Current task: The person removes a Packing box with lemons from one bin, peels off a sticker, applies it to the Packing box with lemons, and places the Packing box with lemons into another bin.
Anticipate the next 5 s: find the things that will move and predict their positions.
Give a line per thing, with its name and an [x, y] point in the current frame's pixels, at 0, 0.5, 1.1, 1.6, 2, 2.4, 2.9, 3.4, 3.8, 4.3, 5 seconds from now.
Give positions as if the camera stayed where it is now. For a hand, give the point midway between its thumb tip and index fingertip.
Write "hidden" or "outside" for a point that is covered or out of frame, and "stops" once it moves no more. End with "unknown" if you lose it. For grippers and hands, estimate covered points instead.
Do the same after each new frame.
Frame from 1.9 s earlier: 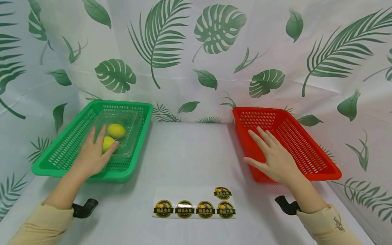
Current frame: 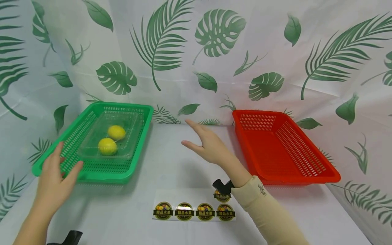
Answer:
left hand: [77, 151] [66, 160] [59, 165] [56, 165] [44, 163] [45, 156] [49, 150] [57, 151] stops
right hand: [191, 131] [170, 132] [147, 133] [129, 136] [125, 136] [121, 138] [122, 135] [125, 136] [123, 140] [126, 139] [127, 136]

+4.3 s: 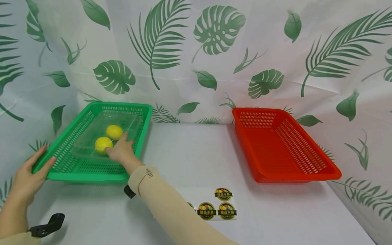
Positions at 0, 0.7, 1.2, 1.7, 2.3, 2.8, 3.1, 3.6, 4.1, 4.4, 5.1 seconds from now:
clear plastic box with two lemons: [108, 135] [108, 135] [108, 135] [107, 133] [101, 133] [100, 129] [101, 128] [116, 123] [136, 121] [148, 122] [174, 123]
right hand: [125, 139] [126, 136] [126, 137] [128, 137] [125, 134] [128, 128] [132, 125] [150, 120] [173, 117] [184, 119] [209, 122]

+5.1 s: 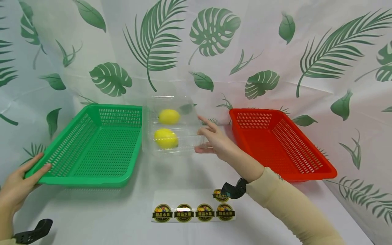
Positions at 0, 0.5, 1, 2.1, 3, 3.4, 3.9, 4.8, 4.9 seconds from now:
clear plastic box with two lemons: [171, 125] [185, 131] [191, 135] [196, 148] [195, 148] [196, 149] [195, 149] stops
left hand: [54, 160] [53, 159] [54, 161] [54, 161] [53, 161] [53, 160] [49, 158] [50, 154] [59, 153]
right hand: [206, 124] [217, 131] [223, 137] [225, 148] [225, 150] [225, 150] [223, 152] [225, 157] [225, 157]

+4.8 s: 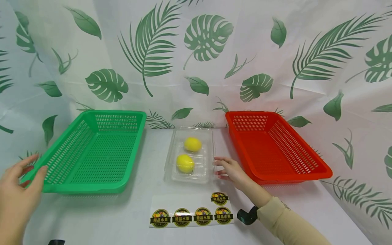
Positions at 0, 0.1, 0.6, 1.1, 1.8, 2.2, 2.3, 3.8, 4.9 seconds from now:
left hand: [46, 160] [55, 159] [108, 164] [163, 178] [174, 177] [173, 177] [173, 176] [166, 158] [165, 154]
right hand: [222, 159] [222, 160] [219, 164] [220, 166] [218, 168] [216, 170] [216, 170] [233, 165] [228, 170]

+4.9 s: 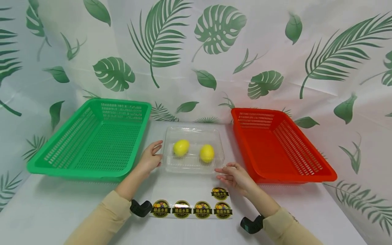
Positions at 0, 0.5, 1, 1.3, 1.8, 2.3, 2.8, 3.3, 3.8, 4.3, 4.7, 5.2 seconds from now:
left hand: [169, 147] [170, 148] [168, 153] [165, 159] [168, 168] [176, 180] [183, 185] [192, 192] [198, 188] [204, 186] [209, 189] [213, 190]
right hand: [231, 167] [231, 166] [234, 167] [237, 170] [237, 178] [236, 183] [234, 186] [232, 188] [231, 189] [230, 190] stops

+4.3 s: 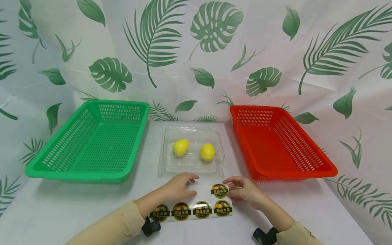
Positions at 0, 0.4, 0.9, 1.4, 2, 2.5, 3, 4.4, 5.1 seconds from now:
left hand: [204, 185] [210, 188] [213, 189] [214, 189] [215, 191] [217, 187] [217, 183] stops

